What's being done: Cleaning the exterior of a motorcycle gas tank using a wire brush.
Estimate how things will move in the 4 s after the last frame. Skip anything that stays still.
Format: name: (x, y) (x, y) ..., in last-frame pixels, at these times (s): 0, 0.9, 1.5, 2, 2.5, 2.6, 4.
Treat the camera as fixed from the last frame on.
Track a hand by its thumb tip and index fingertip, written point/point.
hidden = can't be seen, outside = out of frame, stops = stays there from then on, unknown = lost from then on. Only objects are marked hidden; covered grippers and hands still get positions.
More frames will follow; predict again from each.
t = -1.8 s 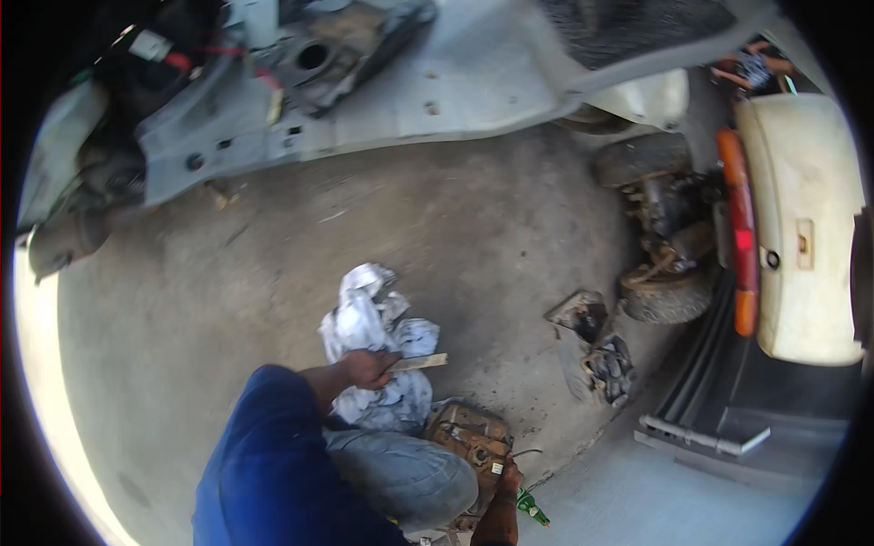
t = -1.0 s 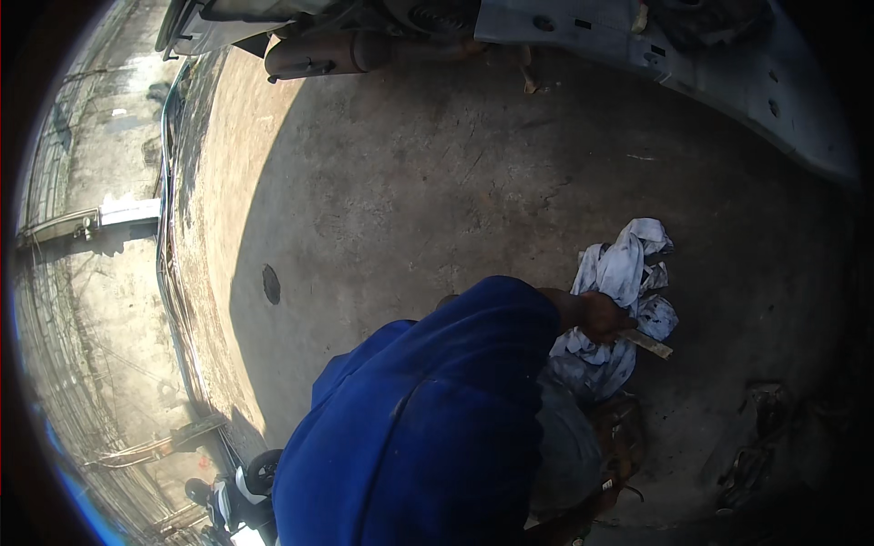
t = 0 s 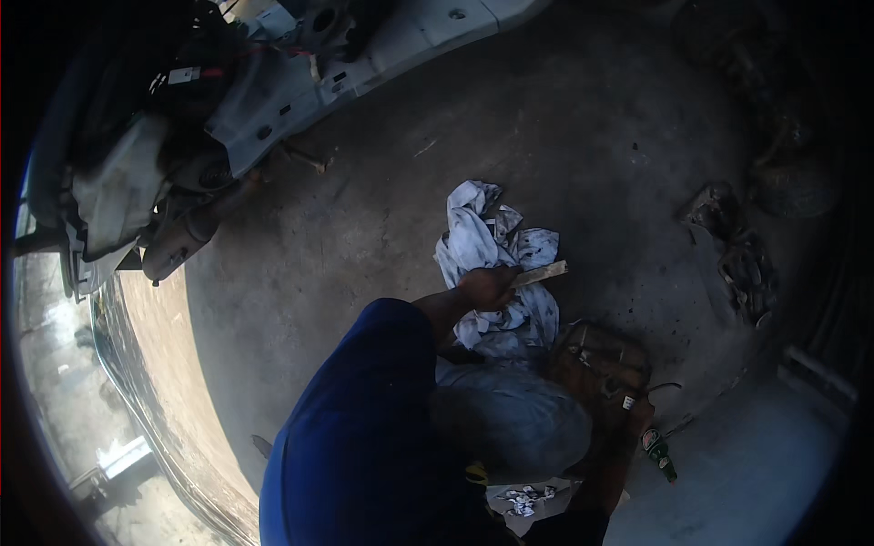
wooden-handled wire brush: (537, 274) hidden hidden (704, 346) (698, 301) (688, 303) (660, 311)
left hand: (511, 295)/(518, 271) (519, 236)/(514, 230) (630, 256)/(637, 241) (692, 344)/(709, 327) (676, 304)/(692, 286) (668, 302)/(685, 285) (633, 320)/(649, 295)
right hand: (637, 388)/(639, 394) (601, 458)/(611, 466) (495, 524)/(495, 530) (313, 381)/(313, 376) (307, 367)/(305, 353) (344, 410)/(341, 389) (601, 471)/(588, 459)

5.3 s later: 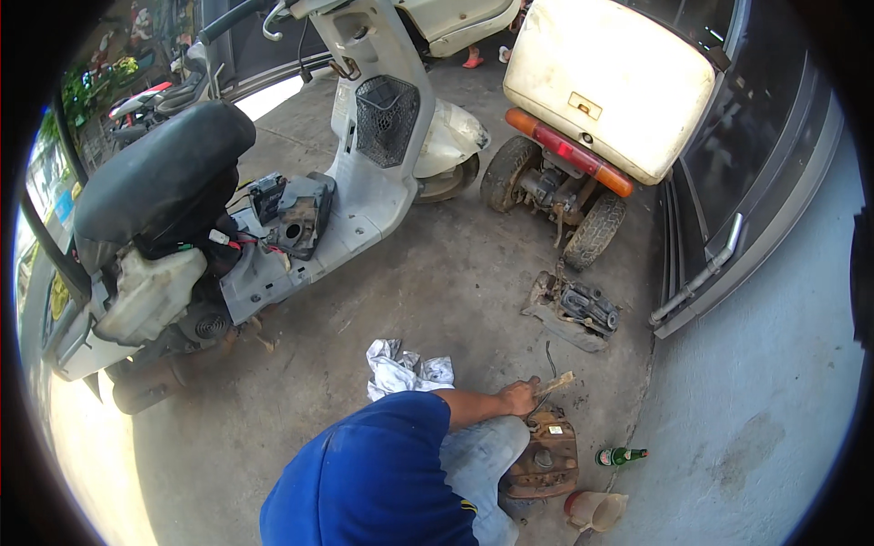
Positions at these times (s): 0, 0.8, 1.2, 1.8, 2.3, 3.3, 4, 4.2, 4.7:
wooden-handled wire brush: (552, 386) (546, 390) (538, 387) (467, 386) (501, 405) (484, 421) (520, 401) (506, 420) (524, 407)
left hand: (534, 400)/(535, 383) (528, 406)/(532, 390) (522, 406)/(523, 390) (453, 399)/(458, 385) (486, 410)/(492, 401) (459, 417)/(478, 415) (500, 411)/(511, 403) (491, 423)/(499, 416) (513, 414)/(518, 408)
right hand: outside (581, 429)/(597, 430) (558, 464)/(576, 467) (559, 470)/(587, 478) (556, 472)/(583, 479) (561, 477)/(587, 487) (561, 477)/(586, 489) (562, 477)/(589, 488) (562, 472)/(588, 482)

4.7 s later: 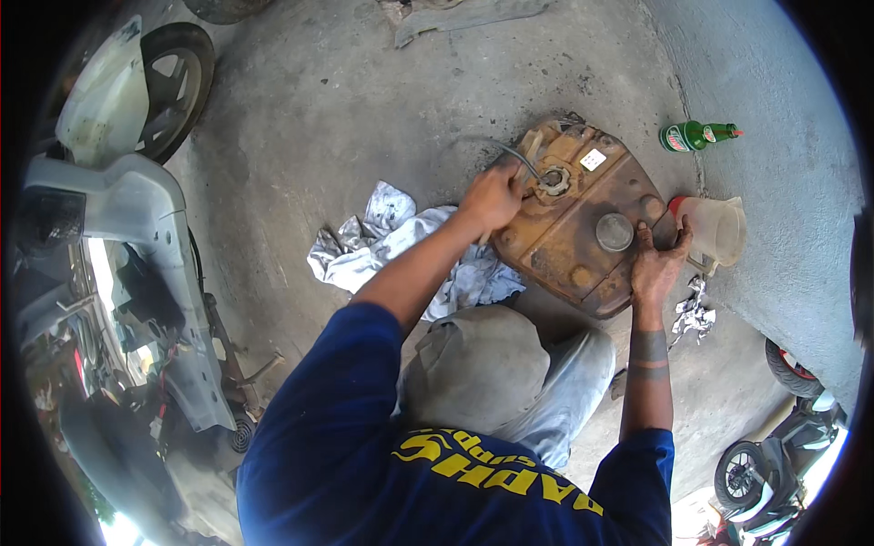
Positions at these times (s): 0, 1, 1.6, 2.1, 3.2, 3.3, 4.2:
wooden-handled wire brush: (523, 161) (516, 162) (509, 208) (489, 204) (450, 171) (449, 171) (502, 189)
rusty motorcycle gas tank: (580, 214) (590, 220) (593, 215) (647, 262) (645, 291) (641, 283) (607, 233)
left hand: (519, 185)/(517, 166) (507, 183)/(509, 157) (495, 231)/(500, 207) (475, 218)/(480, 192) (430, 185)/(442, 169) (427, 186)/(439, 170) (481, 214)/(481, 196)
right hand: (645, 225)/(687, 218) (642, 228)/(686, 222) (643, 226)/(692, 221) (624, 224)/(675, 222) (640, 204)/(673, 218) (638, 201)/(665, 212) (633, 213)/(670, 215)

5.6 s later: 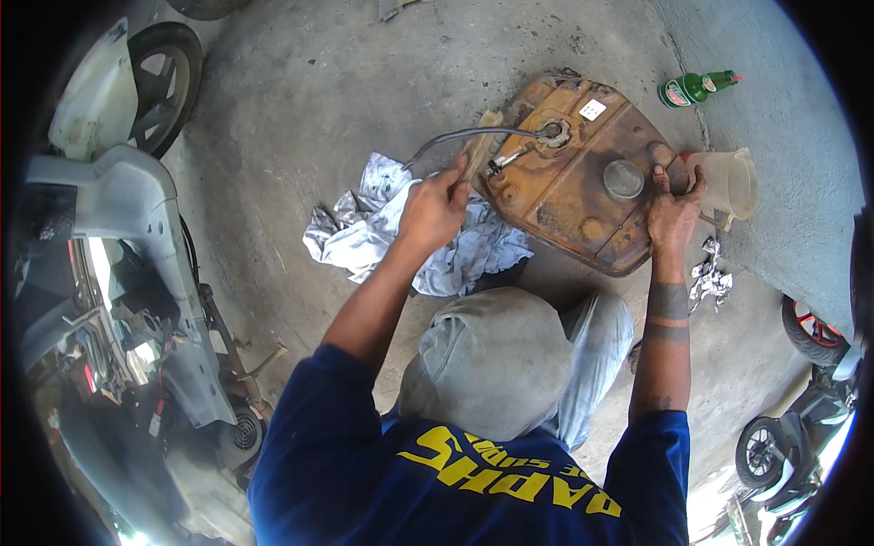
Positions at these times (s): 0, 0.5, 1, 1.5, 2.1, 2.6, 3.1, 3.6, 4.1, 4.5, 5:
wooden-handled wire brush: (475, 153) (454, 173) (473, 196) (460, 153) (432, 122) (382, 181) (502, 188) (499, 158) (514, 134) (573, 90) (595, 69)
rusty motorcycle gas tank: (580, 171) (582, 172) (580, 169) (577, 168) (570, 167) (594, 190) (599, 186) (589, 186) (581, 188) (581, 187) (572, 191)
left hand: (466, 185)/(465, 161) (454, 207)/(447, 180) (471, 218)/(460, 195) (463, 191)/(460, 171) (432, 157)/(428, 127) (359, 240)/(372, 186) (477, 220)/(491, 186) (468, 199)/(476, 175) (490, 157)/(493, 132) (552, 105)/(556, 83) (583, 68)/(582, 57)
right hand: (660, 167)/(699, 168) (659, 166)/(701, 169) (662, 162)/(703, 166) (660, 163)/(703, 164) (659, 171)/(703, 172) (684, 234)/(708, 239) (686, 226)/(676, 231) (675, 229)/(661, 237) (673, 231)/(657, 248) stops

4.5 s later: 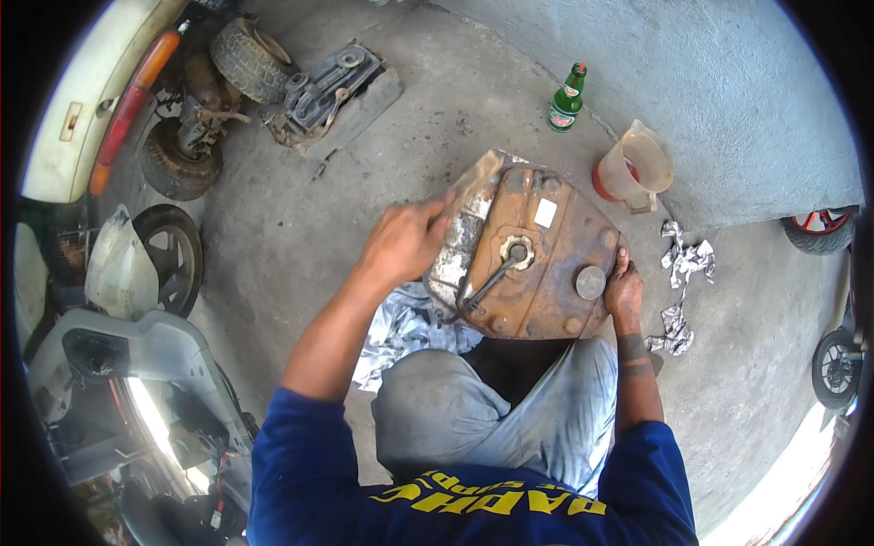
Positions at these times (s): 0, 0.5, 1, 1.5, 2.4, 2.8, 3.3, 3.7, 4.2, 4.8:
wooden-handled wire brush: (466, 188) (476, 160) (538, 158) (571, 162) (603, 171) (576, 219) (601, 178) (606, 172) (607, 211) (562, 209)
rusty motorcycle gas tank: (530, 250) (523, 258) (521, 258) (524, 260) (520, 256) (514, 253) (519, 256) (517, 254) (516, 255) (499, 241)
left hand: (452, 212)/(452, 189) (463, 168)/(464, 154) (507, 158)/(514, 147) (559, 160)/(565, 157) (583, 169)/(595, 158) (550, 260)/(565, 225) (574, 224)/(578, 185) (587, 221)/(591, 187) (590, 255)/(593, 213) (552, 259)/(552, 219)
right hand: (623, 248)/(621, 265) (620, 250)/(618, 264) (618, 251)/(615, 267) (613, 254)/(613, 266) (606, 248)/(608, 267) (603, 242)/(606, 263) (608, 239)/(606, 258) (611, 239)/(605, 256) (613, 238)/(603, 255) (586, 226)/(584, 228)

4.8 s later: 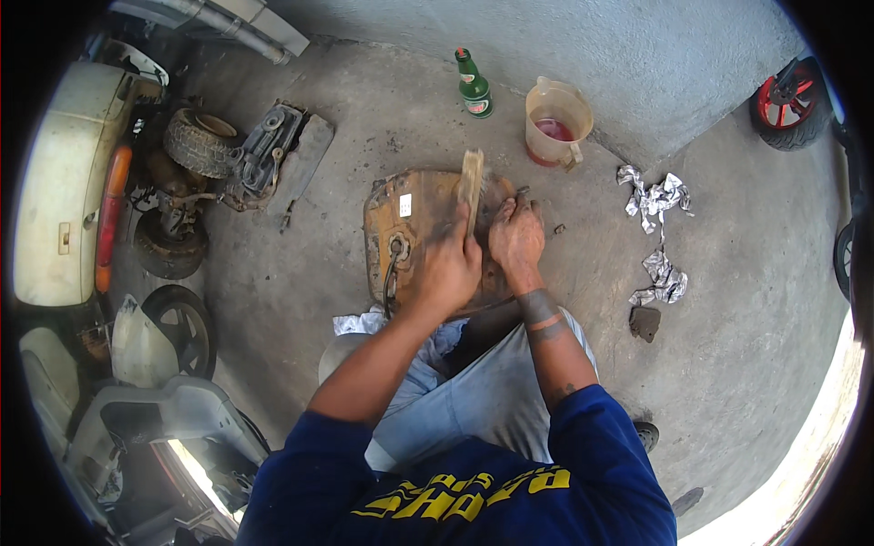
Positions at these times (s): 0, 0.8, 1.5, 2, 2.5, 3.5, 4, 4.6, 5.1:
wooden-handled wire brush: (468, 194) (425, 215) (383, 175) (401, 220) (387, 176) (379, 180) (309, 209) (341, 266) (331, 278)
rusty motorcycle gas tank: (434, 240) (431, 241) (431, 242) (429, 242) (440, 239) (427, 239) (441, 239) (461, 243) (465, 245)
round metal fuel cap: (517, 250) (517, 250) (517, 250) (517, 250) (426, 234) (425, 228) (355, 235) (362, 272) (362, 274)
left hand: (471, 242)/(463, 206) (417, 237)/(404, 212) (383, 192)/(384, 180) (394, 242)/(389, 213) (414, 235)/(402, 201) (442, 239)/(409, 221) (370, 231)/(352, 229) (349, 276)/(363, 265) (344, 287)/(355, 274)
right hand: (511, 202)/(517, 204) (478, 195)/(489, 186) (484, 192)/(492, 187) (486, 191)/(493, 187) (489, 182)/(496, 185) (463, 213)/(500, 186) (472, 228)/(501, 193) (542, 240)/(553, 206) (550, 242)/(554, 213)

